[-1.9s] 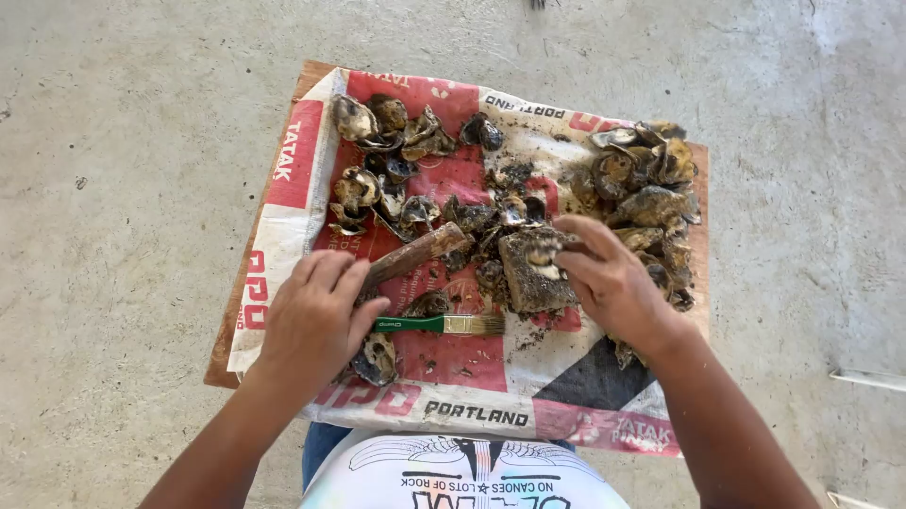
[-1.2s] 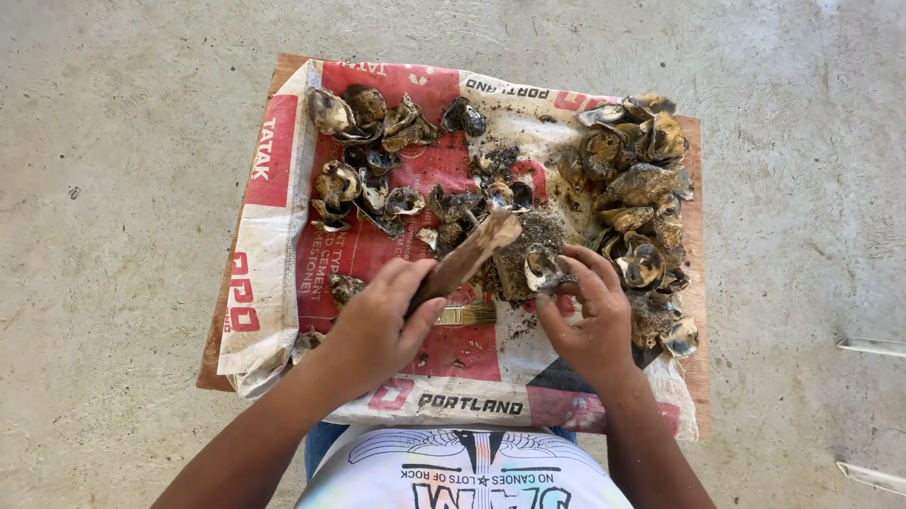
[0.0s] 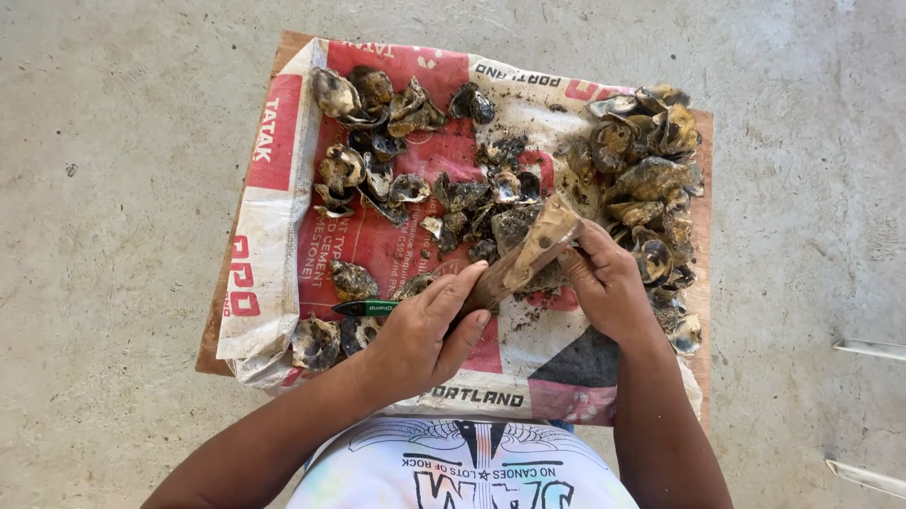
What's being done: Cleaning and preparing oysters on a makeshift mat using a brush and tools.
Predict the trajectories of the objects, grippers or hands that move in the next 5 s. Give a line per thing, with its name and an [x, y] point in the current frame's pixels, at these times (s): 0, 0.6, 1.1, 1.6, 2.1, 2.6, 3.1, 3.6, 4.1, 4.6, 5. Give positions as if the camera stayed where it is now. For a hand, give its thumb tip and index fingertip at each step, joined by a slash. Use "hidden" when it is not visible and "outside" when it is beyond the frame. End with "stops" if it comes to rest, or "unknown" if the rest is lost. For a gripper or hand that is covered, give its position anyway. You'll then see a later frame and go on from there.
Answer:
wooden stick: [512, 269] [506, 265] [506, 269] [506, 268] [502, 264] [497, 255] [499, 267] [509, 274] [497, 263] [505, 267] [503, 270]
small oyster shell: hidden hidden [556, 253] [554, 249] [551, 245] [542, 239] [547, 247] [546, 247] [546, 248] [549, 251] [551, 253]
left hand: [483, 318]/[479, 262] [478, 316]/[470, 260] [478, 314]/[475, 271] [476, 324]/[468, 266] [474, 307]/[472, 262] [472, 300]/[465, 252] [473, 320]/[467, 264] [481, 329]/[477, 273] [471, 314]/[467, 266] [476, 326]/[471, 269] [477, 320]/[473, 271]

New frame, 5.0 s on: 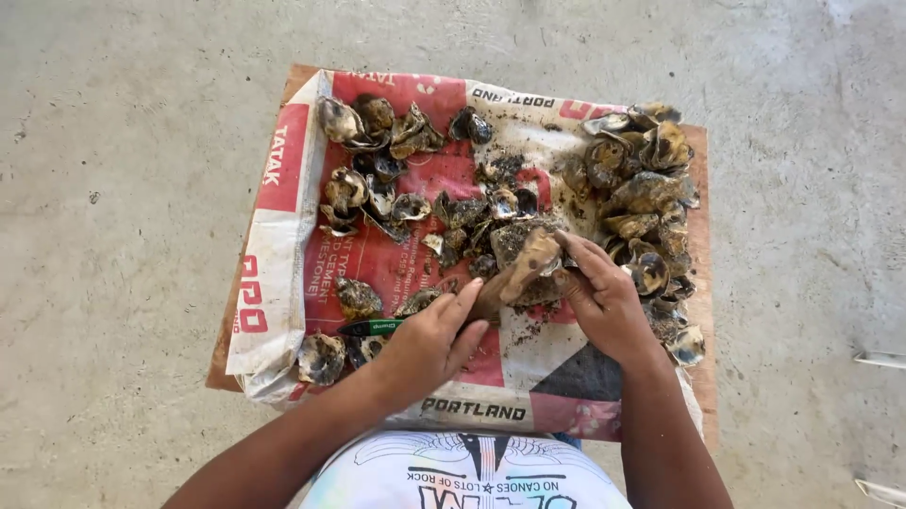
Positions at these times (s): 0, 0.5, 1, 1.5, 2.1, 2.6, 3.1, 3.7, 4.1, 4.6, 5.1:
right hand: [559, 275]/[561, 233] [560, 275]/[562, 232] [558, 278]/[563, 235] [559, 279]/[561, 234] [561, 288]/[569, 238] [555, 288]/[568, 246] [555, 284]/[574, 241] [553, 285]/[576, 248] stops

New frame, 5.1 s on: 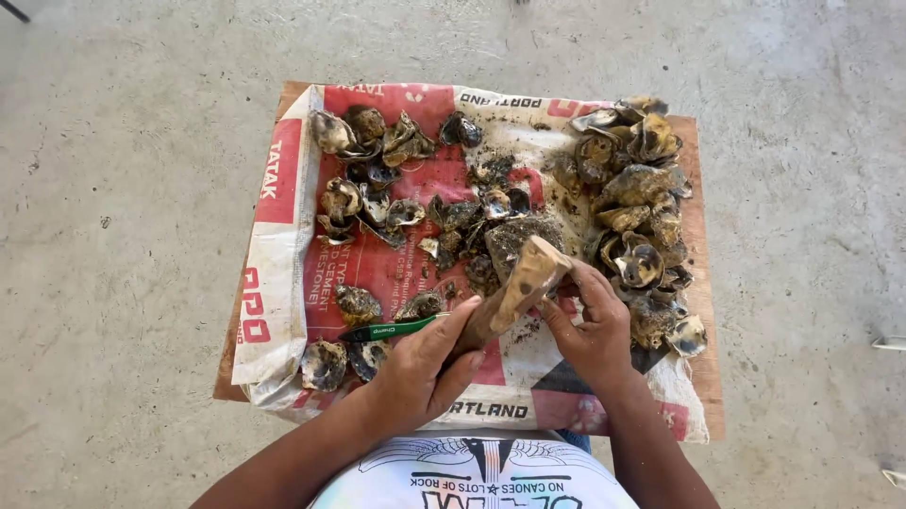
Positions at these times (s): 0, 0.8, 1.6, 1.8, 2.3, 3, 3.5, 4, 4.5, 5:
wooden stick: [505, 303] [499, 300] [500, 296] [495, 293] [499, 300] [401, 240] [373, 243] stops
green-handled paintbrush: [399, 328] [399, 328] [399, 328] [399, 328] [399, 328] [399, 328] [410, 333] [450, 310] [476, 308] [458, 286]
small oyster shell: hidden [544, 286] [544, 283] [541, 280] [543, 285] [534, 290] [565, 269] [575, 261] [558, 273] [545, 276]
left hand: [478, 360]/[471, 299] [475, 355]/[468, 297] [478, 342]/[471, 292] [476, 341]/[469, 291] [476, 340]/[480, 304] [392, 280]/[375, 242] [399, 341]/[400, 327] [447, 341]/[460, 301] [470, 348]/[481, 308] [443, 329]/[465, 288]
right hand: [540, 300]/[564, 261] [535, 306]/[561, 264] [537, 303]/[561, 262] [536, 303]/[560, 262] [536, 303]/[560, 258] [526, 317]/[545, 257] [535, 288]/[571, 250] [605, 262]/[582, 255] [579, 267]/[570, 257] [563, 290]/[562, 272]

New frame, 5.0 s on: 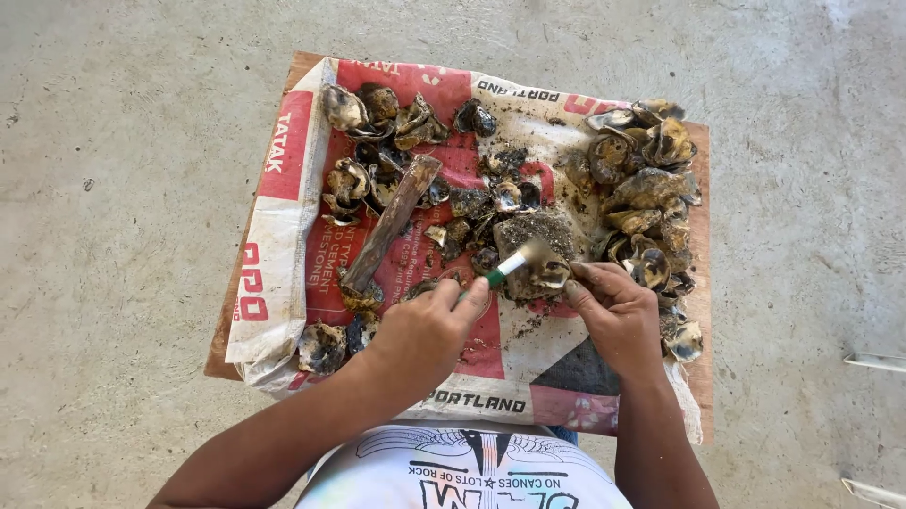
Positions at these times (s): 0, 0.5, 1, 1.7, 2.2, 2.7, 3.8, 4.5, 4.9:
green-handled paintbrush: [491, 279] [515, 309] [489, 275] [508, 293] [512, 279] [514, 287] [515, 294] [514, 300] [527, 308]
left hand: [451, 320]/[476, 279] [463, 351]/[497, 307] [448, 318]/[473, 276] [494, 319]/[495, 258] [522, 291]/[516, 274] [517, 298]/[513, 285] [523, 310]/[513, 305] [519, 320]/[511, 306] [529, 332]/[518, 322]

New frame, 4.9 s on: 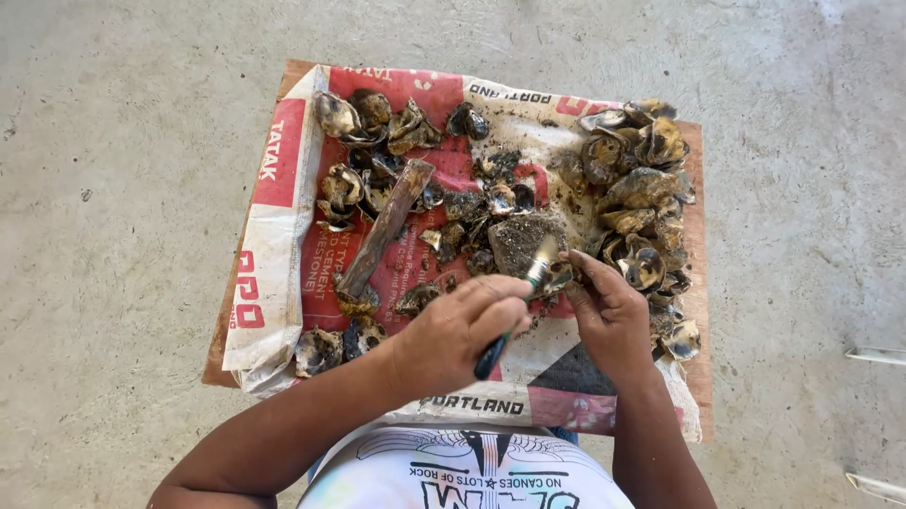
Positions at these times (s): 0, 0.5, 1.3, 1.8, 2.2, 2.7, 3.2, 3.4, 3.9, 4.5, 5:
green-handled paintbrush: [521, 300] [533, 309] [509, 299] [531, 319] [508, 312] [530, 312] [509, 287] [525, 309] [520, 299] [516, 305] [495, 287]
small oyster shell: [556, 276] [563, 270] [554, 276] [553, 269] [563, 277] [571, 275] [561, 277] [565, 273] [572, 270] [580, 280] [563, 280]
left hand: [525, 328]/[515, 319] [530, 333]/[527, 331] [518, 318]/[510, 298] [533, 356]/[528, 337] [513, 340]/[505, 322] [532, 338]/[523, 324] [517, 301]/[510, 288] [533, 329]/[525, 322] [522, 322]/[519, 313] [522, 331]/[512, 318] [502, 306]/[496, 290]
right hand: [570, 288]/[574, 254] [570, 287]/[579, 246] [568, 291]/[577, 249] [570, 290]/[574, 249] [577, 277]/[571, 268] [580, 283]/[570, 271] [574, 290]/[572, 273] [576, 289]/[572, 273] [600, 274]/[583, 273] [593, 285]/[582, 275] [586, 293]/[582, 277]

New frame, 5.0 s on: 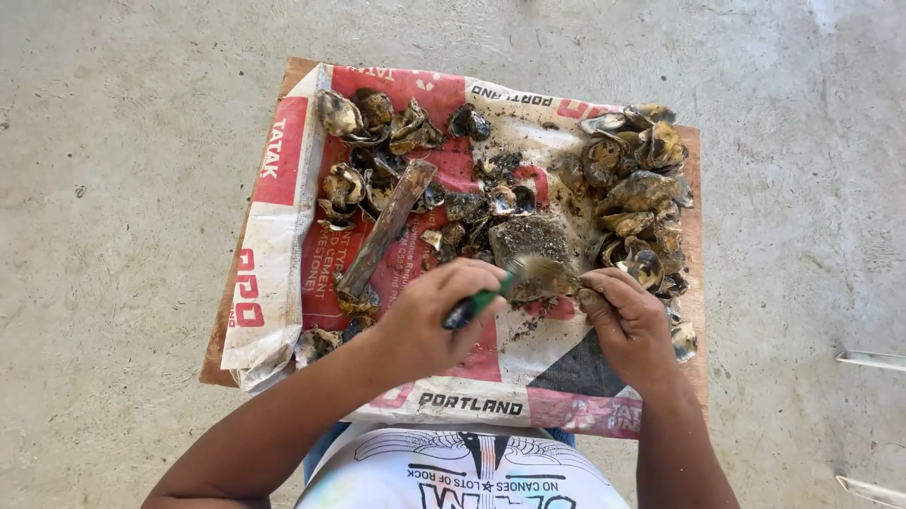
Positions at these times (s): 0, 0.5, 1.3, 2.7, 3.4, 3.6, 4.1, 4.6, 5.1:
wooden stick: [388, 228] [388, 228] [388, 228] [437, 285] [496, 284] [499, 280] [513, 285] stops
green-handled paintbrush: [495, 290] [442, 318] [392, 334] [373, 340] stops
small oyster shell: [562, 283] [637, 162] hidden hidden hidden hidden hidden hidden hidden
left hand: [503, 309]/[497, 293] [444, 336]/[433, 316] [392, 354]/[376, 303] [408, 333]/[428, 296] [478, 326]/[474, 289] [480, 329]/[471, 285] [489, 344]/[479, 286] stops
right hand: [585, 296]/[581, 280] [649, 169]/[638, 158] [478, 182]/[471, 160] [568, 280]/[572, 256] [545, 299]/[570, 262] [543, 296]/[571, 257] [549, 293]/[570, 256] [545, 289]/[570, 251] [542, 293]/[568, 256]

